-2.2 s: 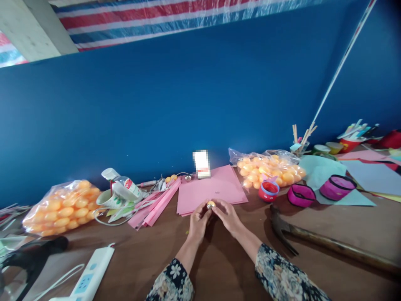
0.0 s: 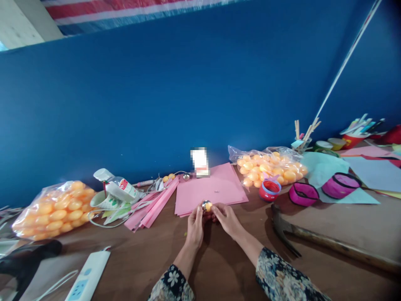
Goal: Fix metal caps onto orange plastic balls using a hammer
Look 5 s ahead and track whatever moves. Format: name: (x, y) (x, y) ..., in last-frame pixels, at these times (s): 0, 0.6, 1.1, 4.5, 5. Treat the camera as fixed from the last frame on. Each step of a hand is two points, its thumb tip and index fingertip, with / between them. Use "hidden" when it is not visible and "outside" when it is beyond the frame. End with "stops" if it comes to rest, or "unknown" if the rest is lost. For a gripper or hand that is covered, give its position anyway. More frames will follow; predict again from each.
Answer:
right hand: (212, 207)/(208, 211) (210, 210)/(208, 210) (210, 211)/(208, 206) (241, 192)/(233, 217) (219, 193)/(219, 187)

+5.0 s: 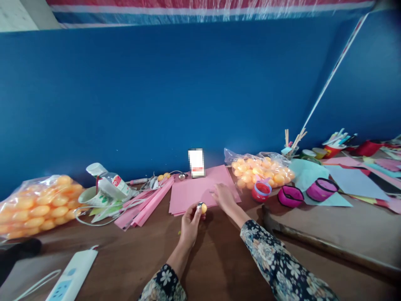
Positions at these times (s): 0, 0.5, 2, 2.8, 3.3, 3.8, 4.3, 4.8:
right hand: (214, 193)/(213, 187) (213, 191)/(214, 193) (216, 197)/(214, 197) (211, 198)/(210, 200) (211, 201)/(210, 201) (209, 203)/(207, 204) (209, 205)/(207, 207) (209, 206)/(208, 207)

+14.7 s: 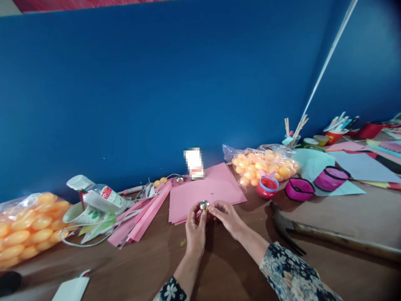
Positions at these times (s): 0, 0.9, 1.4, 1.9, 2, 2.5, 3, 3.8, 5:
right hand: (210, 207)/(210, 212) (210, 207)/(210, 212) (210, 208)/(210, 212) (210, 208)/(210, 212) (209, 207)/(210, 212) (210, 208)/(210, 212) (210, 208)/(211, 212) (210, 208)/(207, 202) (210, 209)/(207, 202)

